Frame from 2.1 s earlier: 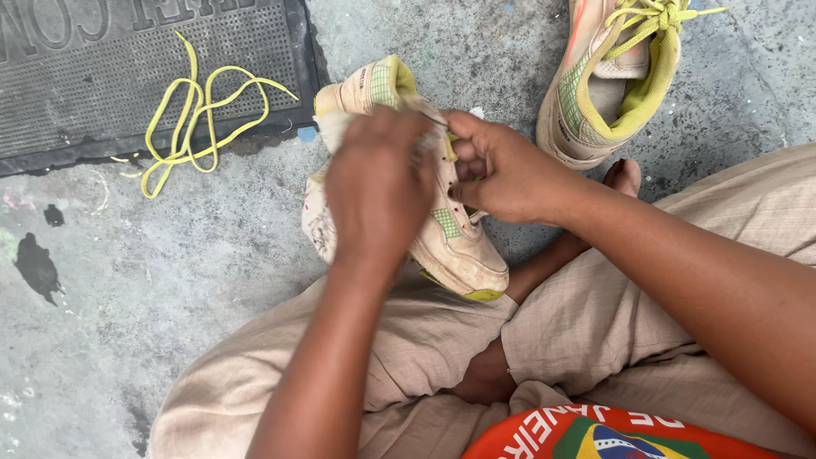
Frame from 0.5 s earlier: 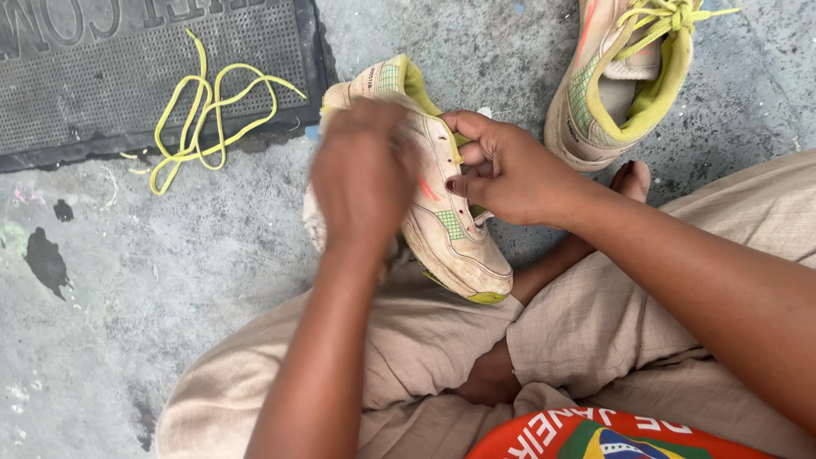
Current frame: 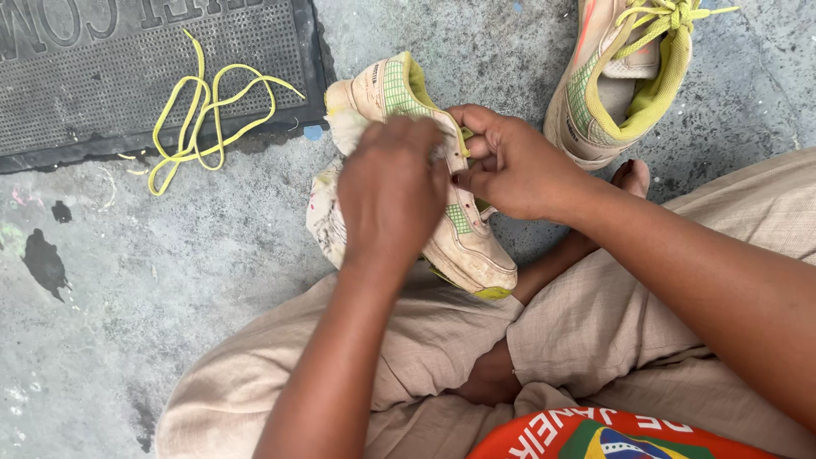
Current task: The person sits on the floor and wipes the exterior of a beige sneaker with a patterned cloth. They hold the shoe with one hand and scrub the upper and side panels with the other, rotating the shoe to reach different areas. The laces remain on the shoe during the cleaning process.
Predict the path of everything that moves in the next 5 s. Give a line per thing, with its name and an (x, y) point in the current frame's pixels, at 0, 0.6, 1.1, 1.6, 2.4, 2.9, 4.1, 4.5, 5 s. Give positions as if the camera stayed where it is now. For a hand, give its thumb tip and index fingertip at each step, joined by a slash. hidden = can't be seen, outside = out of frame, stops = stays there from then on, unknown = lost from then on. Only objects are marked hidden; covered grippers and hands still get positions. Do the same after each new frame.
unlaced beige sneaker: (446, 191) (428, 180) stops
white patterned cloth: (329, 204) (315, 215) (383, 262) (320, 220) (316, 222) (321, 206) (320, 206) (382, 246) (333, 215)
left hand: (421, 150)/(421, 132) (413, 142)/(407, 126) (402, 164)/(400, 153) (410, 178)/(407, 167) (405, 188)/(400, 176) (421, 190)/(417, 187) (419, 197)/(422, 194) (392, 152)/(388, 129) (432, 194)/(443, 163)

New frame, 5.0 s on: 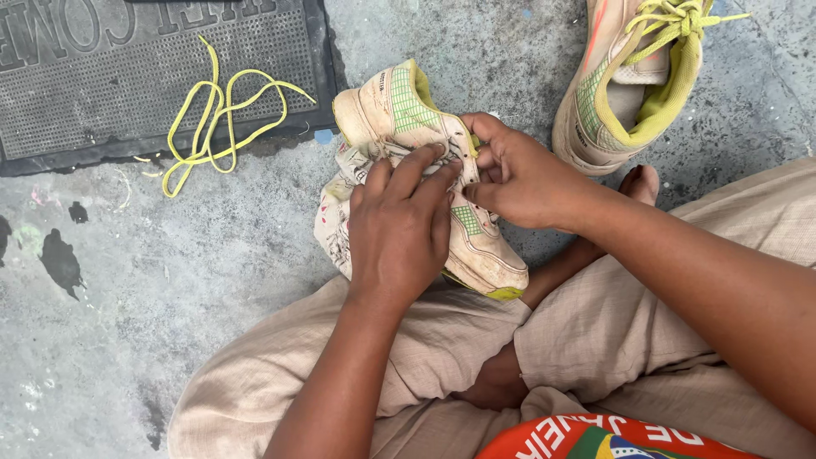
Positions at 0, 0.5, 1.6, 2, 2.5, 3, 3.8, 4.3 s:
unlaced beige sneaker: (436, 176) (433, 177) (452, 188) (434, 183) (452, 190) (450, 191) (431, 184) (435, 180)
white patterned cloth: (340, 214) (388, 247) (336, 211) (323, 217) (334, 207) (341, 208) (387, 260) (333, 217)
left hand: (441, 194)/(452, 163) (378, 136)/(382, 105) (433, 140)/(446, 114) (402, 134)/(412, 107) (434, 160)/(443, 127) (446, 180)/(453, 155) (401, 171)/(403, 151) (426, 209)/(429, 194)

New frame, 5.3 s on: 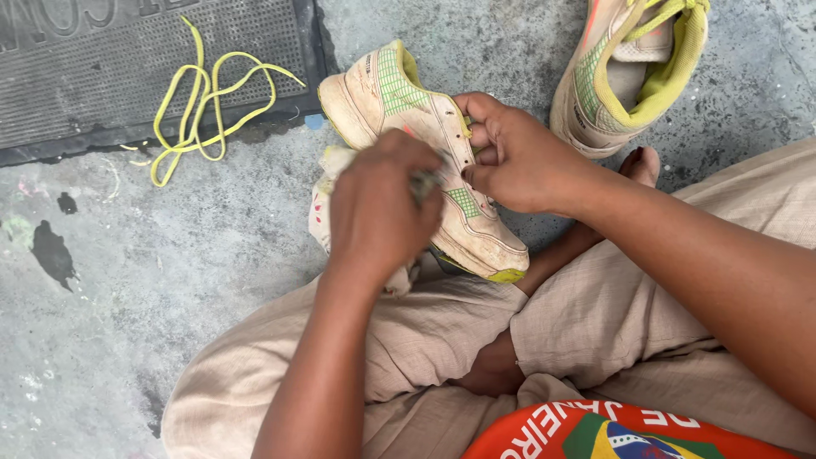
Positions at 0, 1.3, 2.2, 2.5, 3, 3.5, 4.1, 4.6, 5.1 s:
unlaced beige sneaker: (441, 163) (424, 169) (427, 170) (458, 194) (458, 195) (456, 191) (422, 178) (436, 180) (434, 177)
white patterned cloth: (326, 204) (376, 228) (379, 227) (336, 199) (334, 200) (330, 199) (383, 239) (319, 197) (319, 197)
left hand: (427, 185)/(430, 165) (371, 124)/(367, 100) (361, 117)/(362, 98) (442, 145)/(450, 126) (442, 139)/(450, 119) (437, 139)/(445, 121) (390, 124)/(394, 100) (422, 164)/(428, 147) (422, 170)/(431, 160)
right hand: (466, 178)/(434, 118) (458, 186)/(428, 130) (453, 183)/(435, 127) (459, 178)/(444, 114) (457, 180)/(440, 114) (457, 186)/(439, 129) (455, 195)/(422, 133) (468, 192)/(422, 135) (474, 189)/(423, 132)

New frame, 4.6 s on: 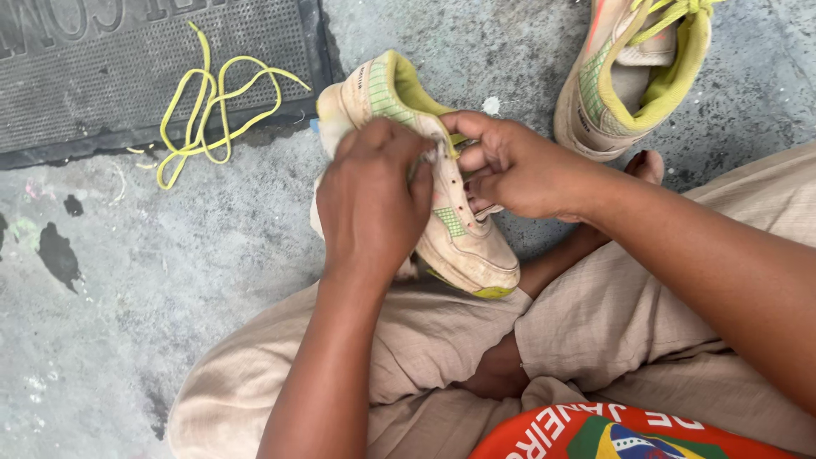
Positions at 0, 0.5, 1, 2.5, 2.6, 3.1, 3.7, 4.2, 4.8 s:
unlaced beige sneaker: (437, 184) (435, 180) (430, 181) (440, 155) (446, 154) (450, 153) (460, 164) (454, 160) (440, 158)
white patterned cloth: (321, 201) (321, 201) (319, 186) (316, 226) (330, 208) (332, 204) (340, 200) (336, 203) (402, 225)
left hand: (423, 168)/(429, 150) (423, 174)/(432, 163) (419, 186)/(427, 175) (396, 148)/(399, 101) (420, 173)/(430, 132) (423, 158)/(443, 131) (449, 143)/(462, 129) (414, 110)/(422, 90) (401, 107)/(403, 82)
right hand: (469, 194)/(423, 138) (476, 192)/(424, 135) (472, 193)/(429, 136) (475, 154)/(449, 104) (477, 156)/(448, 105) (480, 156)/(446, 101) (480, 152)/(455, 91) (474, 158)/(441, 112) (472, 162)/(435, 113)

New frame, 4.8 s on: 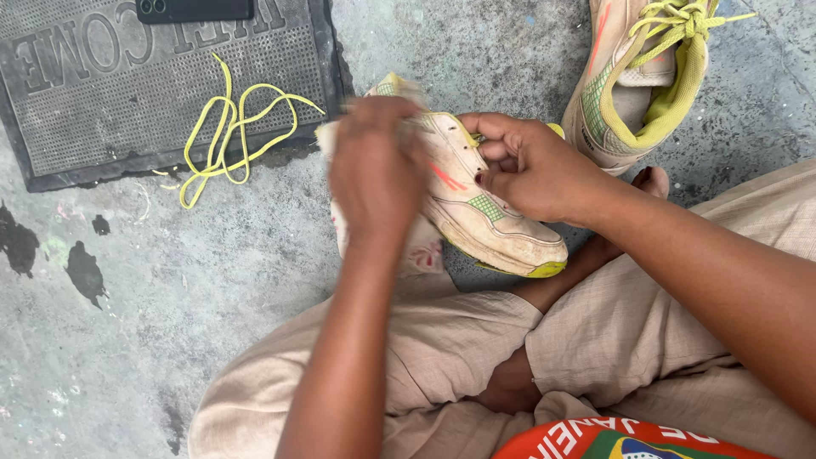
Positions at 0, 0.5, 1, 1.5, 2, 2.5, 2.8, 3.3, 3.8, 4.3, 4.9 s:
unlaced beige sneaker: (451, 176) (470, 191) (477, 192) (474, 189) (466, 180) (458, 175) (469, 187) (468, 182) (462, 178) stops
white patterned cloth: (414, 240) (357, 209) (361, 209) (356, 214) (355, 218) (430, 244) (425, 258) (429, 256) (426, 255) (426, 264) (430, 265)
left hand: (415, 129)/(417, 106) (459, 182)/(466, 164) (464, 181)/(477, 156) (459, 167)/(466, 141) (446, 151)/(450, 127) (436, 148)/(437, 122) (459, 182)/(468, 159) (449, 179)/(458, 156) (436, 186)/(438, 163) (439, 193)/(439, 170) (440, 189)/(438, 162)
right hand: (482, 180)/(447, 134) (485, 190)/(445, 130) (486, 188)/(450, 128) (489, 185)/(451, 126) (490, 183)/(452, 127) (486, 185)/(449, 130) (488, 188)/(447, 131) (493, 186)/(452, 130) stops

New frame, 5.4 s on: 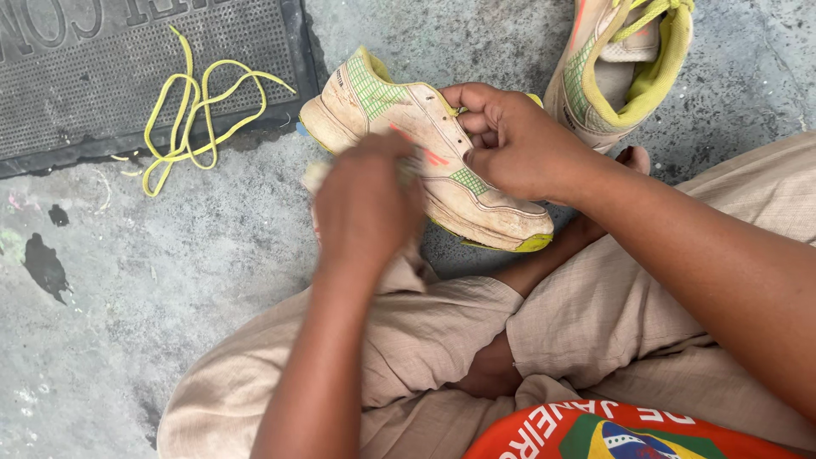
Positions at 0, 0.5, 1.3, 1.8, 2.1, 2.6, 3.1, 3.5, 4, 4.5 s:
white patterned cloth: (402, 263) (323, 210) (389, 249) (326, 200) (336, 207) (336, 195) (342, 206) (343, 203) (342, 201) (367, 215)
left hand: (414, 170)/(414, 147) (418, 176)/(418, 156) (400, 174)/(394, 153) (419, 217)/(434, 191) (442, 225)/(460, 205) (438, 216)/(463, 206) (445, 228)/(460, 214) (439, 221)/(456, 208) (444, 219)/(456, 202) (463, 229)/(472, 223)
right hand: (472, 161)/(425, 108) (470, 161)/(424, 105) (469, 162)/(424, 108) (448, 161)/(428, 106) (450, 160)/(441, 101) (451, 154)/(448, 102) stops

